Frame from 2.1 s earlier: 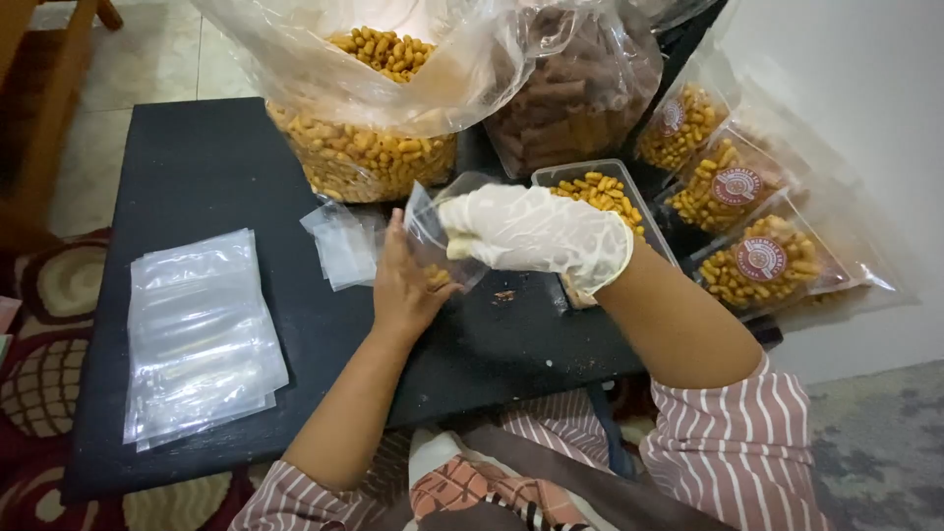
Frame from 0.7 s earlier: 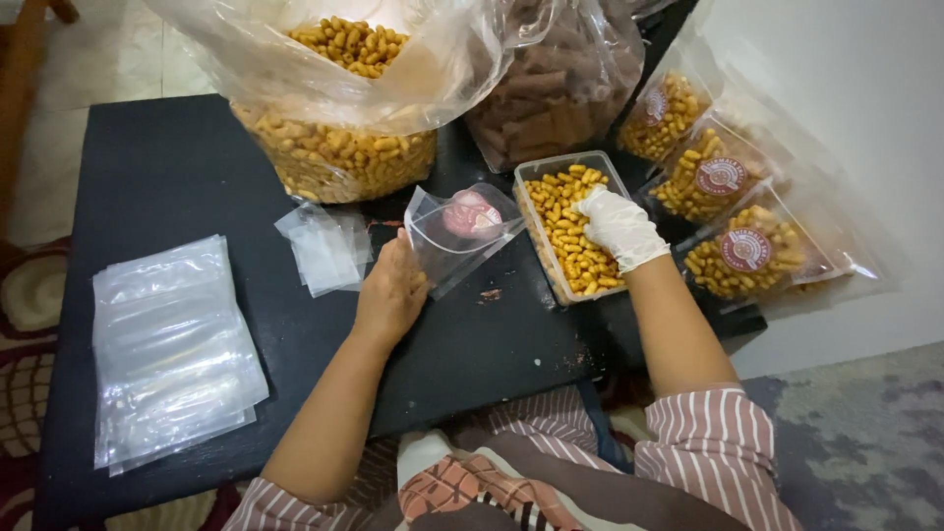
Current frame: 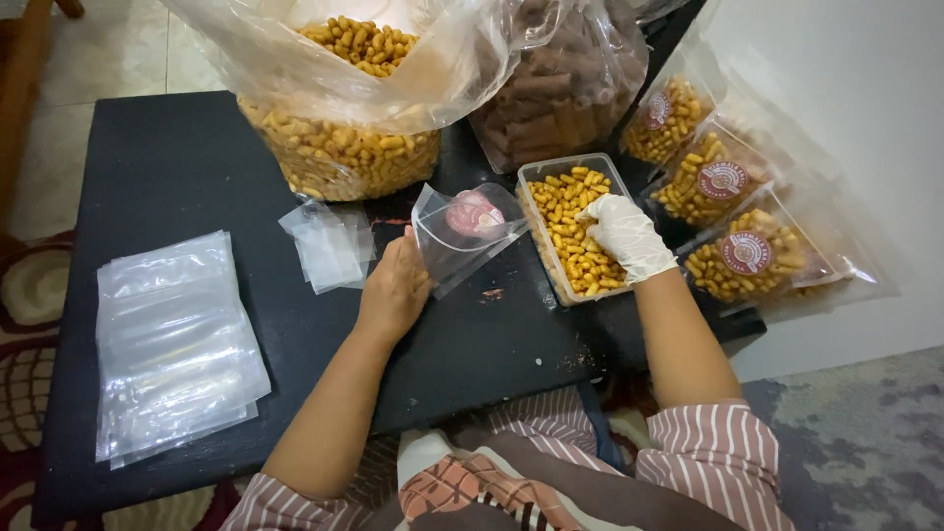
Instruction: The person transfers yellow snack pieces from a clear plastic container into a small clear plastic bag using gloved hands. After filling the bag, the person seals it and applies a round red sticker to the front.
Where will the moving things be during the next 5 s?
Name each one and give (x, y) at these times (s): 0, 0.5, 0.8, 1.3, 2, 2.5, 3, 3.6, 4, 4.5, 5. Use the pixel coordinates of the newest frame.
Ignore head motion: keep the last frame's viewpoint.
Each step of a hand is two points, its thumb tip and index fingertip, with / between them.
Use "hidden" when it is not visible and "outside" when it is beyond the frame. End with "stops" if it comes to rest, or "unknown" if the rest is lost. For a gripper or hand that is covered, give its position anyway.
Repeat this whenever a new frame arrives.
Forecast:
handful of yellow snack pieces: hidden (507, 191) (484, 217) (448, 238) hidden hidden hidden hidden hidden hidden hidden
handful of yellow snack pieces: hidden hidden hidden hidden hidden hidden (573, 212) (499, 195) (462, 252) hidden hidden
left hand: (424, 280)/(410, 232) (424, 281)/(404, 232) (430, 287)/(403, 230) (443, 297)/(398, 226) (442, 292)/(394, 222) (440, 292)/(393, 224) (438, 293)/(402, 225) (438, 293)/(402, 227) (441, 293)/(404, 228) (437, 290)/(389, 225) (440, 289)/(389, 224)
right hand: (590, 230)/(584, 218) (490, 204)/(494, 180) (467, 237)/(456, 215) (451, 243)/(438, 207) (564, 198)/(557, 177) (546, 232)/(550, 210) (570, 220)/(561, 207) (473, 207)/(465, 178) (463, 242)/(441, 189) (562, 180)/(552, 158) (543, 214)/(537, 192)

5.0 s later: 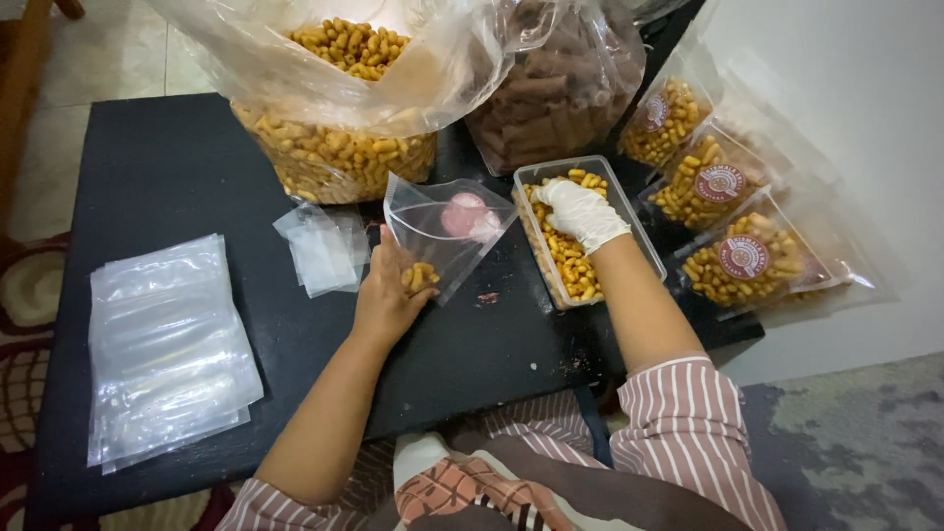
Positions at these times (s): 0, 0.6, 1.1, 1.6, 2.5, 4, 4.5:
handful of yellow snack pieces: hidden (556, 180) (466, 202) hidden hidden hidden hidden
handful of yellow snack pieces: hidden hidden hidden hidden hidden (591, 219) (484, 199)
right hand: (540, 216)/(535, 194) (559, 185)/(546, 169) (460, 209)/(450, 194) (455, 224)/(447, 185) (542, 262)/(536, 234) (582, 231)/(581, 214) (479, 210)/(462, 184)

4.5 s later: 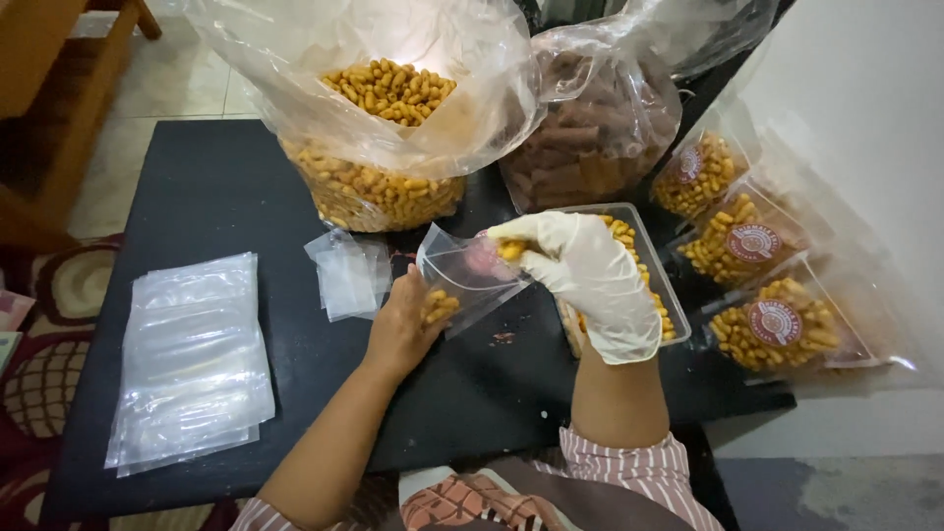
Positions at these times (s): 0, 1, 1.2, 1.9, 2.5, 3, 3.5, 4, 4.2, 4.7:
handful of yellow snack pieces: hidden hidden hidden (613, 244) (601, 227) (490, 273) hidden hidden hidden hidden
right hand: (504, 259)/(490, 233) (610, 249)/(607, 229) (609, 258)/(615, 233) (606, 254)/(609, 242) (584, 238)/(592, 212) (500, 261)/(503, 223) (604, 306)/(603, 287) (581, 320)/(581, 295) (581, 321)/(591, 299) (588, 303)/(589, 284)

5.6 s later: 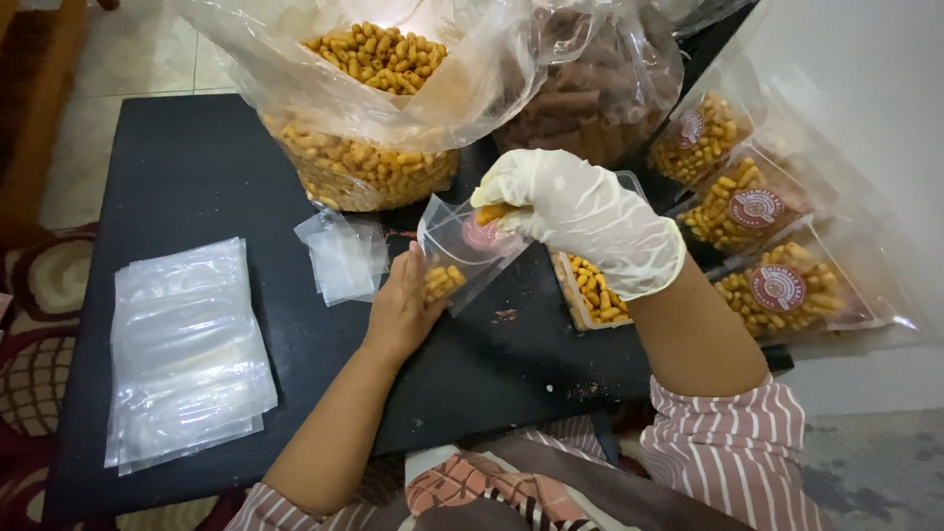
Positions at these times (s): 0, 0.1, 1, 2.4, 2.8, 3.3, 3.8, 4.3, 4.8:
handful of yellow snack pieces: hidden hidden hidden (611, 204) (502, 215) hidden hidden hidden hidden
left hand: (445, 301)/(413, 243) (448, 303)/(409, 244) (446, 301)/(397, 240) (441, 299)/(408, 243) (440, 301)/(406, 243) (447, 305)/(392, 231) (459, 318)/(422, 271) (455, 314)/(418, 272) (452, 305)/(417, 259)
right hand: (493, 230)/(474, 201) (494, 227)/(467, 198) (557, 262)/(554, 231) (571, 220)/(576, 190) (495, 226)/(487, 205) (492, 221)/(480, 197) (514, 221)/(503, 185) (553, 237)/(551, 208) (565, 230)/(562, 222)

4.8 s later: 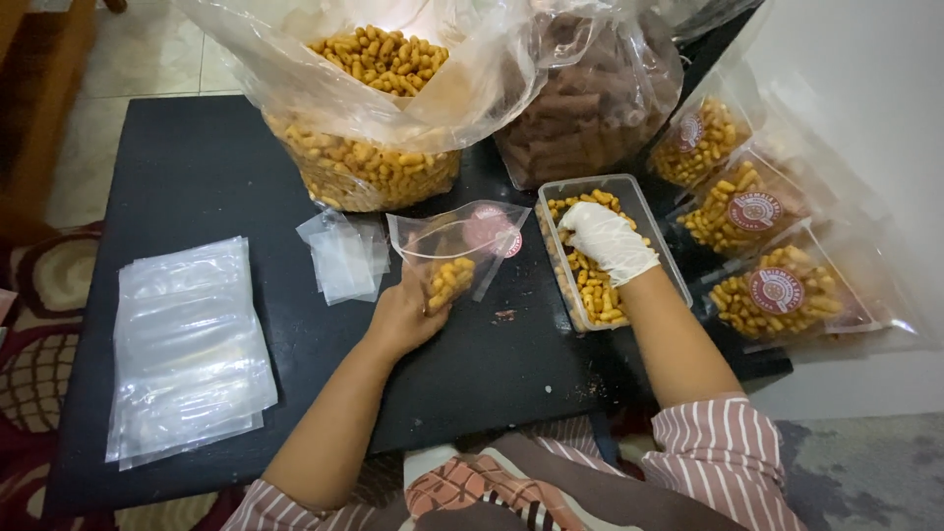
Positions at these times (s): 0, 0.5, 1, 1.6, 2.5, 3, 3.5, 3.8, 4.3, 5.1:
handful of yellow snack pieces: hidden (596, 173) (488, 208) hidden hidden hidden hidden hidden hidden hidden
left hand: (451, 305)/(418, 259) (449, 311)/(407, 247) (447, 312)/(416, 252) (454, 319)/(406, 244) (458, 327)/(442, 252) (459, 317)/(424, 235) (455, 311)/(417, 253) (458, 304)/(411, 253) (452, 305)/(420, 246) (452, 305)/(422, 246)
right hand: (565, 233)/(563, 225) (569, 189)/(570, 156) (466, 211)/(464, 196) (470, 245)/(455, 223) (447, 281)/(441, 253) (449, 282)/(446, 256) (464, 268)/(462, 241) (473, 248)/(463, 224) (479, 212)/(454, 197) (589, 218)/(586, 196)

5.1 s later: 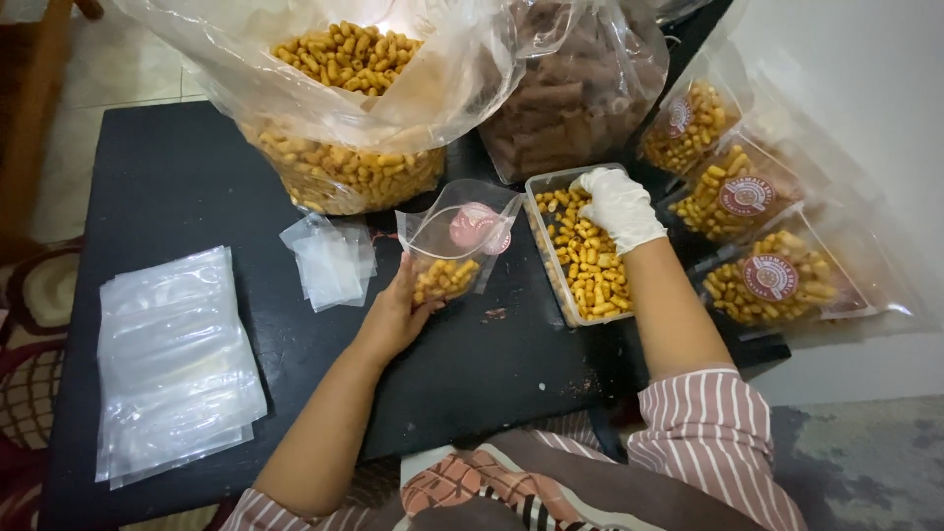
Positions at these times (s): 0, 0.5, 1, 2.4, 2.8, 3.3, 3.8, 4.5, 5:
handful of yellow snack pieces: hidden (579, 210) (558, 159) hidden hidden hidden hidden hidden hidden
handful of yellow snack pieces: hidden hidden hidden hidden hidden (595, 214) (594, 196) (474, 215) hidden
right hand: (578, 210)/(574, 187) (578, 218)/(577, 206) (549, 186)/(544, 151) (640, 302)/(639, 275) (607, 270)/(603, 240) (585, 223)/(581, 202) (583, 214)/(570, 189) (464, 253)/(452, 223) (466, 234)/(443, 204)

